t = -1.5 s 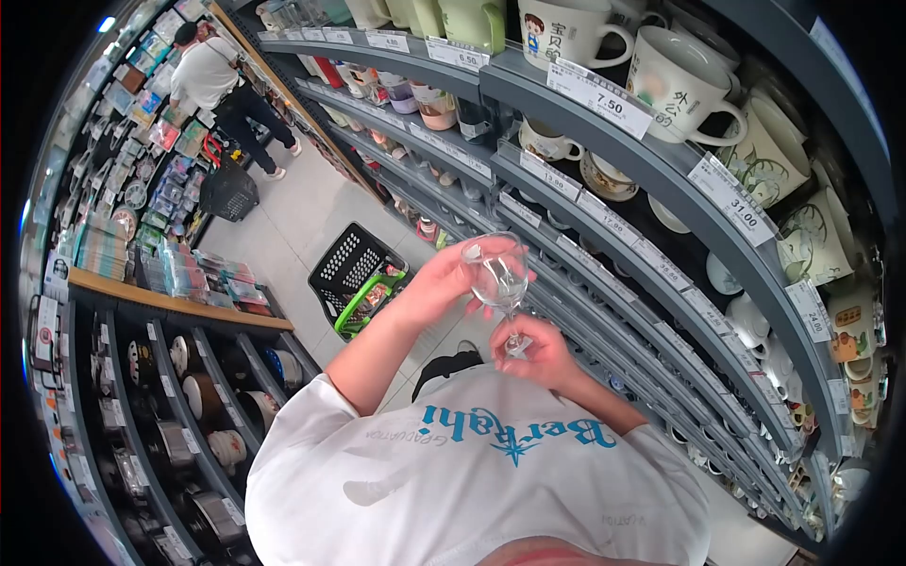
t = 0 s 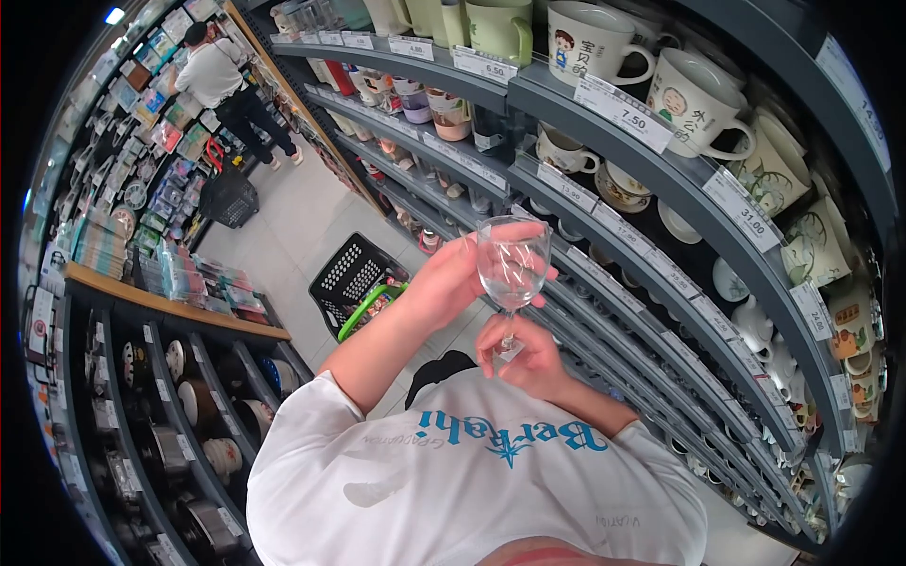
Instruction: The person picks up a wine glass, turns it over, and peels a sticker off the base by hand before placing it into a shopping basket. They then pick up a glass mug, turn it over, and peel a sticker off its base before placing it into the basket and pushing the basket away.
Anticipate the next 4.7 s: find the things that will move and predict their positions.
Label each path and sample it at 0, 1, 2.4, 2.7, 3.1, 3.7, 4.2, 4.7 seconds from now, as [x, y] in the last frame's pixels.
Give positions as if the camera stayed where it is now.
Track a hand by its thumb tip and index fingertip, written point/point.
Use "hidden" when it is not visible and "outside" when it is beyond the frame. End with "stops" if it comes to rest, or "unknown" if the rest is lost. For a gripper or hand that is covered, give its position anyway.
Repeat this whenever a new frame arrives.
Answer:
clear wine glass: [511, 277] [390, 221] [308, 247] [308, 245] [304, 249] [303, 246] [306, 247] [334, 254]
left hand: [468, 233]/[539, 230] [350, 203]/[398, 164] [272, 225]/[319, 192] [270, 217]/[321, 193] [266, 215]/[322, 201] [267, 218]/[322, 211] [277, 242]/[318, 212] [297, 256]/[346, 217]
right hand: [493, 373]/[487, 350] [389, 262]/[375, 287] [317, 287]/[317, 320] [316, 283]/[317, 318] [309, 286]/[315, 318] [311, 275]/[311, 307] [310, 280]/[312, 307] [333, 293]/[335, 307]

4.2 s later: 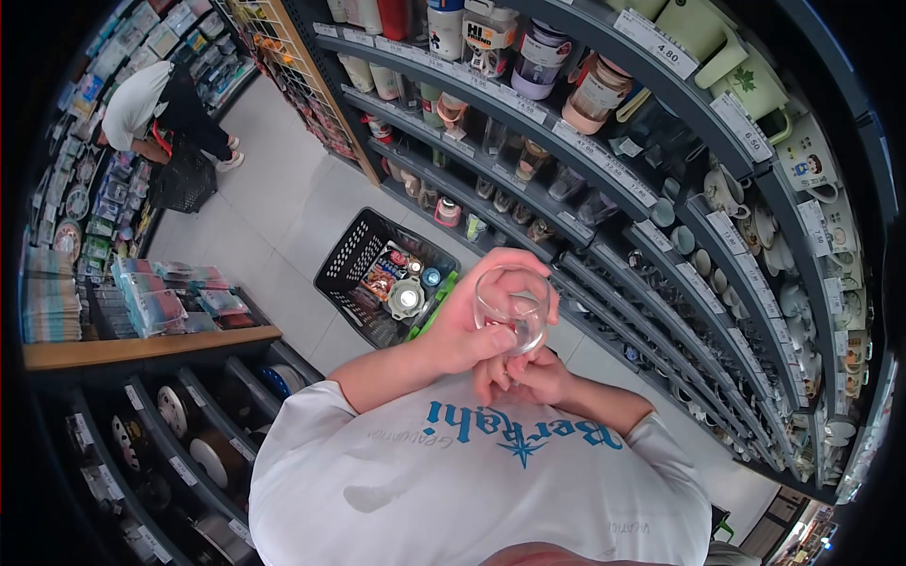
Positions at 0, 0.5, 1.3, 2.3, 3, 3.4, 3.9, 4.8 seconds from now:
clear wine glass: [512, 317] [576, 329] [703, 346] [715, 328] [710, 320] [703, 322] [704, 328] [701, 333]
left hand: [515, 338]/[543, 265] [590, 367]/[622, 289] [738, 379]/[737, 311] [743, 342]/[748, 298] [728, 322]/[739, 300] [714, 324]/[717, 284] [724, 340]/[714, 288] [728, 355]/[725, 295]
right hand: [516, 359]/[507, 387] [555, 371]/[552, 384] [662, 373]/[657, 388] [701, 357]/[675, 381] [695, 348]/[671, 375] [694, 355]/[666, 379] [687, 359]/[660, 384] [681, 367]/[659, 388]

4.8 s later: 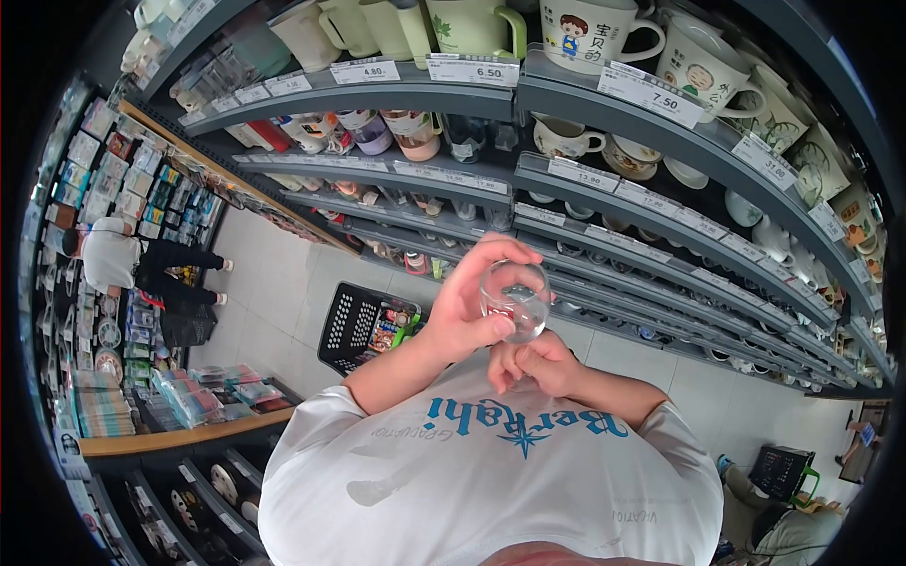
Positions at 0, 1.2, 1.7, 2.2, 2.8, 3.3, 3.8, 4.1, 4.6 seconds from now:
clear wine glass: [515, 307] [527, 311] [528, 301] [518, 311] [493, 297] [459, 302] [405, 311] [374, 319] [367, 310]
left hand: [509, 327]/[526, 254] [521, 341]/[545, 326] [550, 353]/[571, 316] [537, 379]/[552, 335] [486, 306]/[495, 268] [440, 283]/[456, 239] [394, 300]/[394, 251] [359, 312]/[360, 270] [347, 296]/[364, 258]
right hand: [520, 351]/[522, 378] [522, 349]/[513, 362] [529, 334]/[517, 324] [523, 352]/[512, 347] [511, 380]/[493, 366] [478, 396]/[468, 389] [425, 400]/[423, 395] [397, 403]/[397, 398] [386, 392]/[391, 390]

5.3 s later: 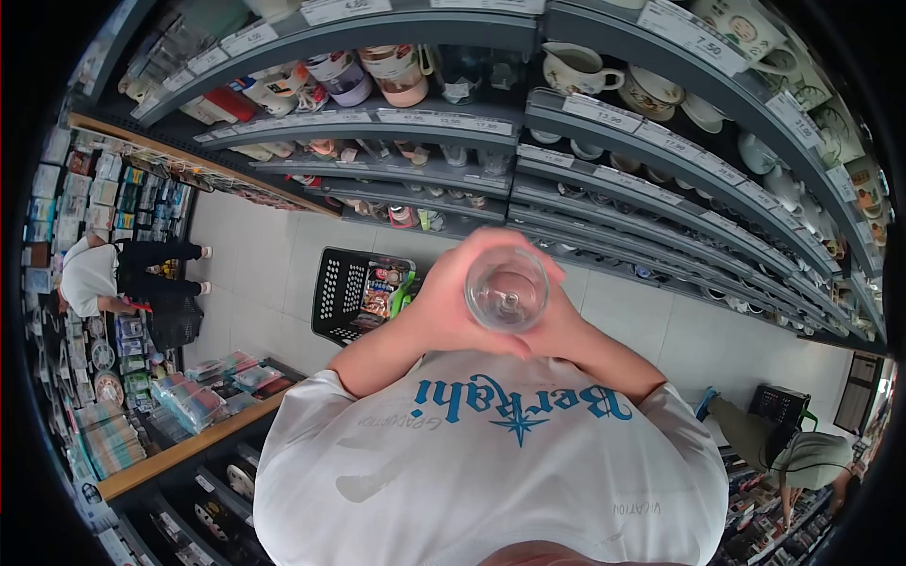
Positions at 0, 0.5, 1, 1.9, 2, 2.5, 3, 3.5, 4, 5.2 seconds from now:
clear wine glass: [507, 291] [648, 312] [679, 230] [694, 274] [680, 274] [548, 272] [472, 267] [521, 270] [585, 281] [539, 309]
left hand: [526, 367]/[535, 249] [660, 347]/[705, 274] [710, 262]/[665, 166] [657, 293]/[672, 228] [647, 290]/[662, 223] [546, 286]/[536, 217] [485, 277]/[460, 214] [539, 303]/[521, 231] [582, 329]/[575, 251] [542, 342]/[524, 273]
right hand: [488, 333]/[483, 298] [599, 301]/[600, 263] [678, 307]/[700, 262] [712, 321]/[751, 254] [690, 341]/[746, 269] [564, 358]/[595, 307] [473, 342]/[482, 294] [523, 331]/[542, 261] [601, 289]/[622, 253] [559, 299]/[568, 295]

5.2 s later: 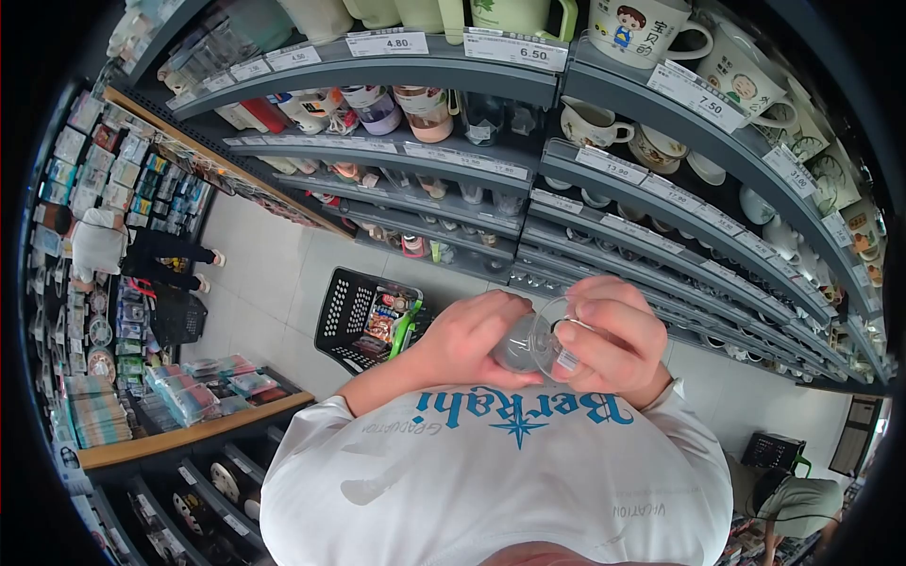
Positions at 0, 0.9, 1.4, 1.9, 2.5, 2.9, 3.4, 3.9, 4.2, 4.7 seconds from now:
clear wine glass: [537, 342] [502, 340] [558, 339] [594, 338] [620, 337] [597, 336] [541, 323] [428, 326] [380, 342] [346, 335]
left hand: [538, 374]/[527, 310] [509, 369]/[497, 306] [549, 371]/[553, 305] [577, 370]/[586, 306] [600, 360]/[604, 301] [582, 363]/[580, 299] [545, 356]/[530, 292] [459, 353]/[435, 296] [405, 381]/[409, 326] [331, 345]/[369, 321]
right hand: [555, 334]/[562, 330] [515, 333]/[520, 328] [573, 335]/[596, 332] [610, 334]/[640, 331] [643, 351]/[663, 333] [622, 362]/[640, 331] [557, 345]/[572, 313] [430, 329]/[420, 294] [379, 333]/[363, 303] [360, 319]/[346, 305]

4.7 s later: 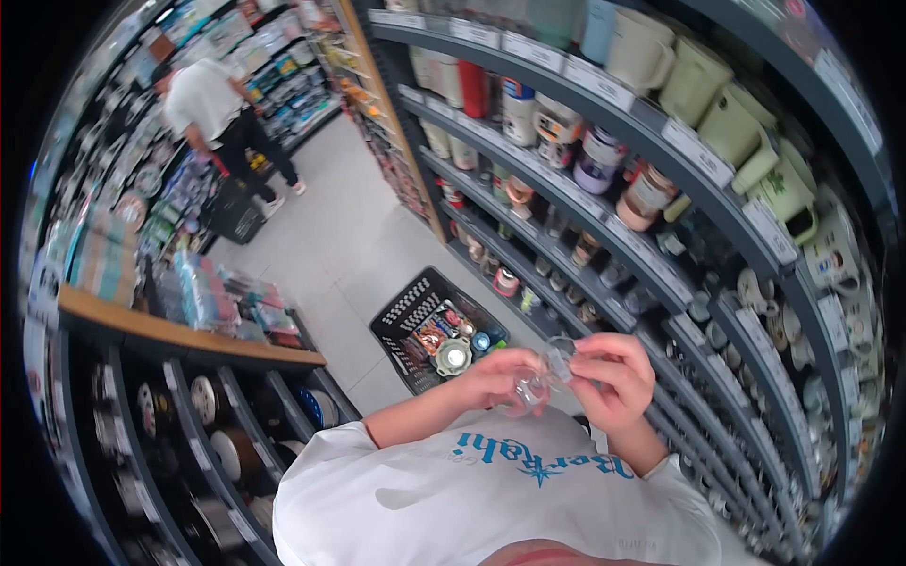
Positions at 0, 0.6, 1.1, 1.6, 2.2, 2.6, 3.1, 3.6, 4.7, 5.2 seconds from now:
clear wine glass: [537, 382] [571, 392] [630, 424] [688, 469] [721, 485] [727, 495] [717, 504] [706, 503] [705, 500] [702, 514]
left hand: [508, 382]/[547, 373] [538, 379]/[582, 405] [607, 413]/[632, 423] [673, 452]/[680, 479] [716, 462]/[704, 503] [728, 473]/[715, 511] [723, 486]/[702, 523] [714, 484]/[696, 523] [712, 480]/[697, 515] [708, 484]/[686, 529]
right hand: [565, 376]/[577, 364] [601, 381]/[626, 372] [656, 418]/[669, 416] [708, 467]/[728, 446] [740, 469]/[756, 451] [742, 478]/[760, 468] [733, 486]/[748, 476] [719, 479]/[734, 472] [729, 470]/[738, 461] [723, 500]/[738, 493]

